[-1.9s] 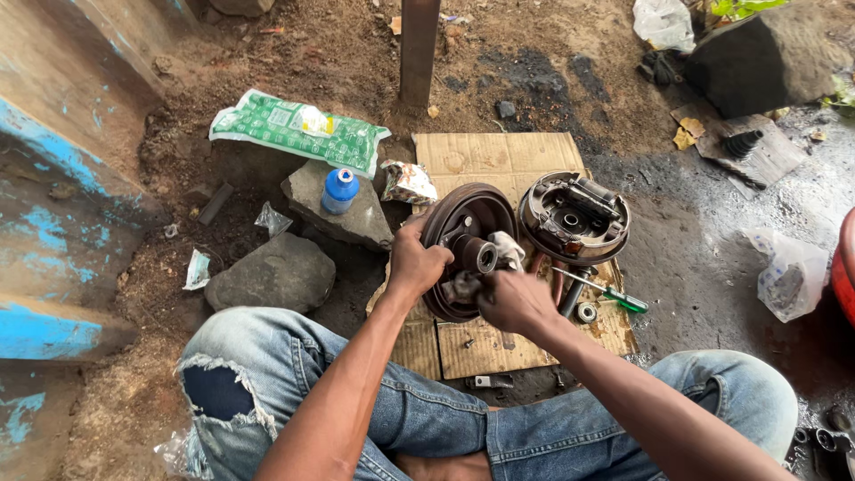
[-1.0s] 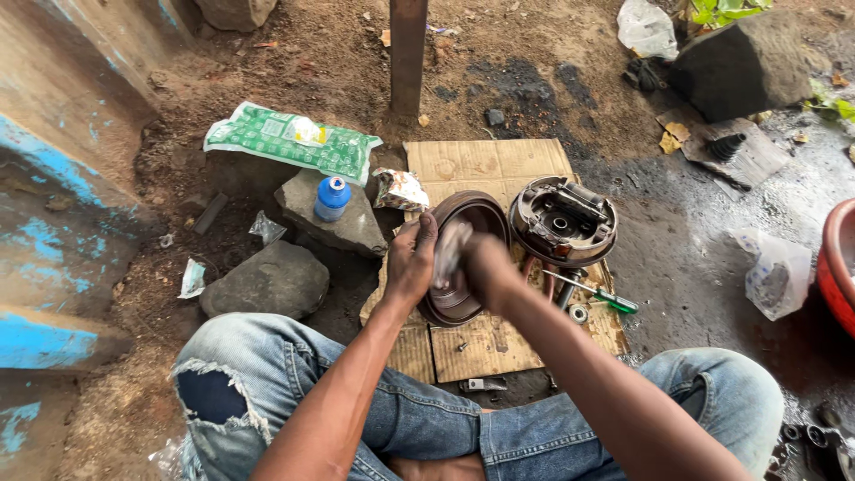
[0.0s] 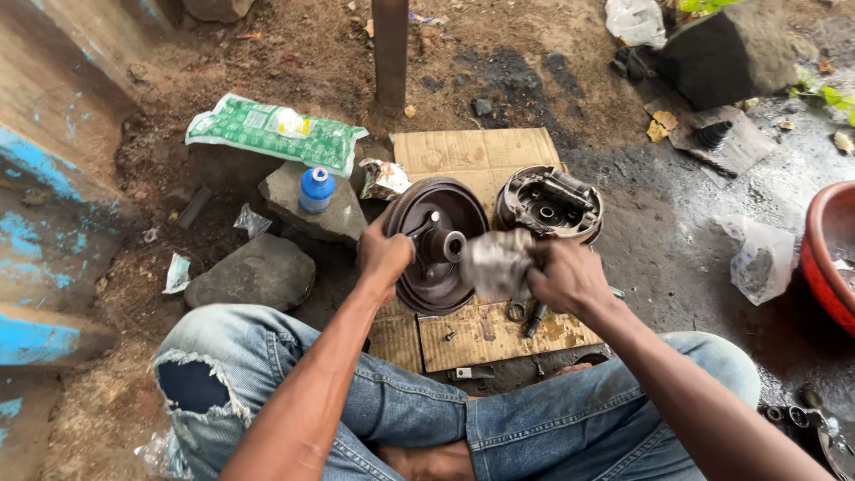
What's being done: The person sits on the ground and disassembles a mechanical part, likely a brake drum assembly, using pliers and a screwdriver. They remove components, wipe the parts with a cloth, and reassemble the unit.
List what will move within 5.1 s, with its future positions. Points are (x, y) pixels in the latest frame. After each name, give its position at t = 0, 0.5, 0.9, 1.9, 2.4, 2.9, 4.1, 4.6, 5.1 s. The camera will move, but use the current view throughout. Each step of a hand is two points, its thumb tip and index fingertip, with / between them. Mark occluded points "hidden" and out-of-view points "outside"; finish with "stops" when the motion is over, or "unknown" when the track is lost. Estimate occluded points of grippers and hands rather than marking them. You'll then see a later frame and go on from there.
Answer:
rusty brake drum: (436, 247) (450, 266) (455, 261) (460, 262) (466, 316) (457, 273) (459, 268) (455, 269) (452, 268)
black backing plate with brake shoes: (549, 210) (549, 210) (549, 210) (562, 184) (480, 242) (461, 259) (461, 258) (457, 260) (454, 261)
stained cloth rag: (497, 265) (527, 319) (535, 315) stops
left hand: (403, 246)/(402, 204) (408, 260)/(409, 245) (417, 243)/(398, 236) (422, 216)/(411, 204) (432, 211)/(439, 189) (419, 237)/(416, 206) (413, 236)/(416, 209) (418, 220)/(382, 224) (418, 224)/(407, 239)
right hand: (538, 267)/(528, 254) (519, 308)/(522, 292) (542, 287)/(537, 260) (580, 206)/(582, 183) (547, 207)/(522, 215) (505, 232)/(497, 230) (502, 234)/(514, 201) (498, 216)/(502, 208) (500, 226)/(496, 212)

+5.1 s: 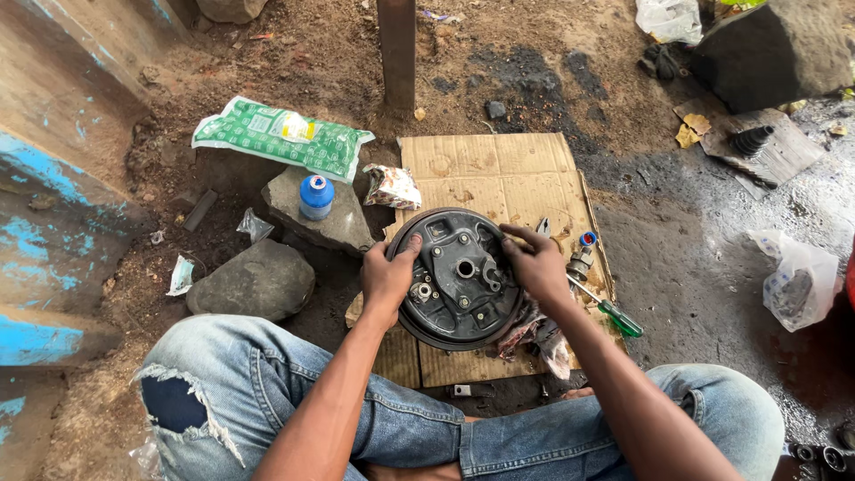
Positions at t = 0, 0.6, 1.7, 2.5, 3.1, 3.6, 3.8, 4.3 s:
left hand: (419, 240)/(409, 253) (385, 237)/(408, 239) (391, 238)/(413, 243) (403, 236)/(421, 247) (401, 232)/(420, 255) (390, 237)/(401, 250) (398, 235)/(404, 262) (426, 250)/(428, 252)
right hand: (506, 241)/(503, 226) (467, 284)/(501, 277) (444, 280)/(447, 245) (430, 298)/(433, 237) (437, 258)/(471, 250) (487, 309)/(462, 357) (488, 276)/(489, 288) (503, 228)/(500, 243)

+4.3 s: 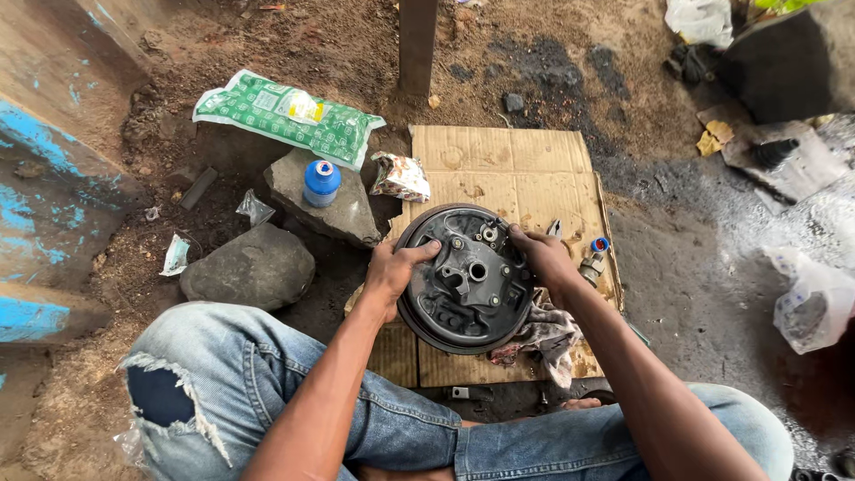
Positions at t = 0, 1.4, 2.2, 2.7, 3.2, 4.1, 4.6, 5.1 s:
rusty brake drum: (462, 283) (493, 238) (475, 243) (473, 239) (482, 240) (479, 264) (467, 303) (469, 305)
black backing plate with brake shoes: (468, 277) (501, 270) (468, 281) (467, 278) (477, 278) (472, 297) (448, 332) (451, 331)
stained cloth rag: (545, 338) (546, 353) (517, 336) (612, 324) (538, 314) stops
steel axle shaft with nut: (592, 267) (592, 267) (592, 267) (592, 267) (592, 267) (601, 271) (586, 231) (553, 226)
left hand: (435, 247)/(435, 248) (485, 270)/(483, 217) (447, 277)/(468, 210) (447, 278)/(465, 213) (452, 279)/(468, 214) (431, 294)/(471, 224) (401, 294)/(475, 267) (405, 291)/(478, 266)
right hand: (515, 228)/(510, 243) (535, 315)/(530, 284) (535, 305)/(534, 290) (632, 261)/(613, 259) (590, 275)/(600, 264) (657, 224)/(652, 228) (665, 204)/(651, 211) (616, 185)/(602, 190)

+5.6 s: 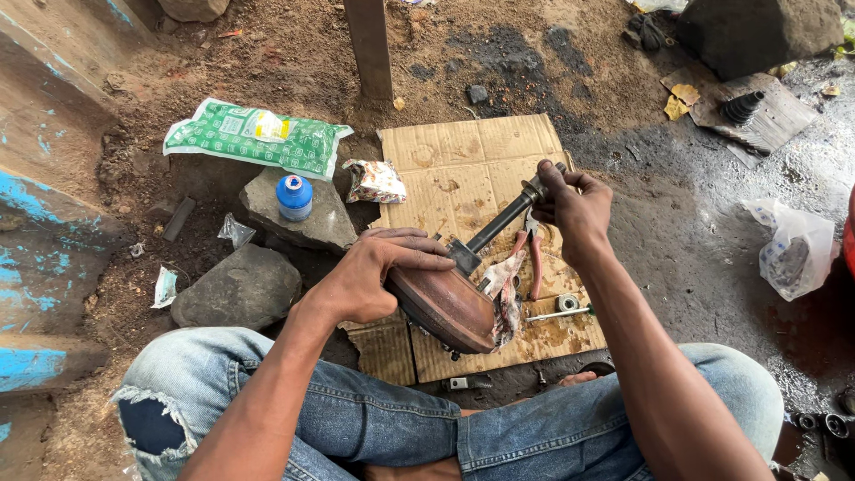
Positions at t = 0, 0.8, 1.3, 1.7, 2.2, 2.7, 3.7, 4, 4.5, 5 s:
rusty brake drum: (444, 302) (446, 303) (451, 301) (457, 294) (456, 294) (453, 296) (419, 280) (415, 291) stops
black backing plate with brake shoes: (430, 330) (433, 332) (437, 328) (443, 320) (443, 317) (440, 319) (391, 293) (389, 316) (394, 316) (395, 311)
steel axle shaft with nut: (510, 214) (510, 216) (512, 222) (491, 237) (481, 235) (479, 233) (480, 255) (482, 275) (489, 273) (489, 269)
left hand: (385, 294)/(449, 264) (385, 295)/(451, 266) (396, 291)/(456, 264) (405, 281)/(463, 253) (402, 282)/(459, 255) (406, 285)/(457, 258) (364, 243)/(381, 206) (390, 243)/(385, 211) (414, 253)/(397, 207) (425, 248)/(401, 203)
right hand: (546, 166)/(545, 181) (540, 167)/(540, 179) (535, 170)/(534, 176) (493, 208)/(508, 220) (503, 199)/(495, 212) (507, 204)/(492, 209) (510, 222)/(504, 226) (513, 201)/(501, 226) (514, 195)/(504, 199) (522, 188)/(518, 198)

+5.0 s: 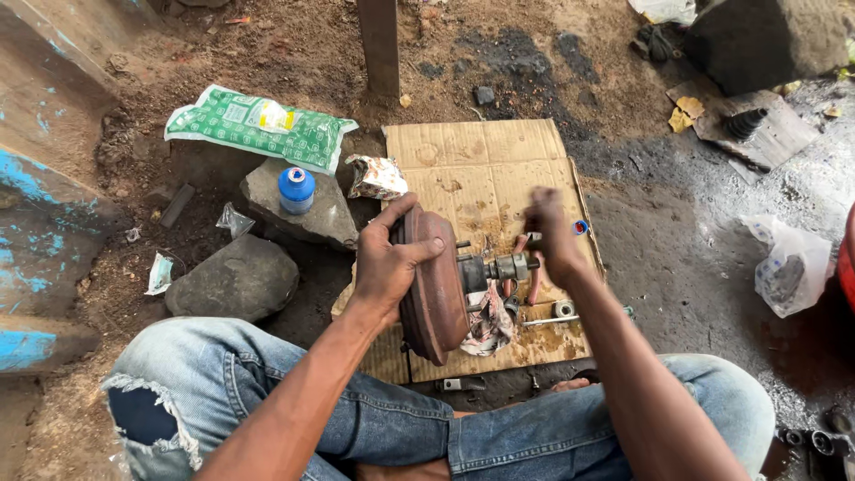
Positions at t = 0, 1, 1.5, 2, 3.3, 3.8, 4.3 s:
red-handled pliers: (524, 274) (538, 242) (601, 270) (610, 267) (551, 272) (617, 250) (574, 274)
left hand: (439, 245)/(416, 199) (429, 240)/(413, 197) (428, 239)/(412, 196) (426, 241)/(412, 202) (429, 244)/(398, 198) stops
right hand: (537, 190)/(532, 199) (557, 247)/(562, 252) (593, 270)/(596, 258) (585, 289)/(595, 249) (603, 262)/(579, 273) (611, 241)/(586, 258) (576, 281)/(566, 261)

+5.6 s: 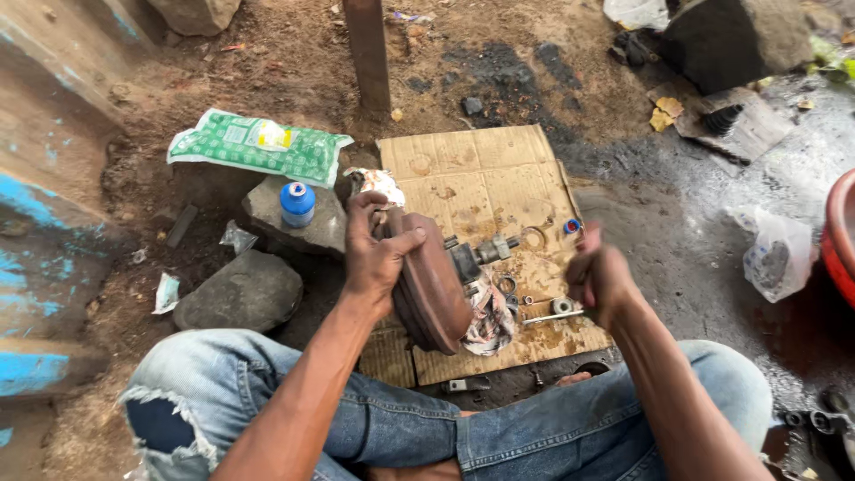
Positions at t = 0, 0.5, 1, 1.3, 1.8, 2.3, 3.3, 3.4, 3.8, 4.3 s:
rusty brake drum: (432, 282) (431, 283) (466, 269) (483, 250) (461, 226) (459, 234) (463, 237) (455, 240) (433, 239) (448, 238)
black backing plate with brake shoes: (406, 299) (408, 301) (451, 294) (472, 286) (460, 265) (462, 261) (474, 262) (471, 265) (454, 266) (472, 258)
stained cloth rag: (489, 319) (489, 319) (489, 319) (489, 319) (489, 319) (489, 319) (470, 318) (463, 324) (555, 244) (513, 180)
steel axle shaft with nut: (494, 250) (494, 250) (490, 221) (490, 213) (456, 192) (437, 197) (399, 214) (397, 216) (382, 225) (386, 218)
red-handled pliers: (589, 238) (557, 262) (517, 289) (518, 291) stops
left hand: (421, 237)/(386, 202) (420, 237)/(393, 201) (442, 210)/(428, 199) (502, 233)/(468, 210) (461, 213)/(421, 216) (477, 269)/(426, 204) (468, 276)/(425, 231) (462, 271)/(421, 236) (448, 260)/(404, 237) (464, 269)/(410, 230)
right hand: (567, 277)/(560, 277) (559, 277)/(555, 273) (499, 282)/(512, 240) (526, 244)/(522, 237) (500, 210)/(496, 206) (495, 217)/(485, 208) (500, 318)/(501, 295) (496, 328)/(494, 310) (633, 186)/(611, 194) (547, 172)/(558, 168)

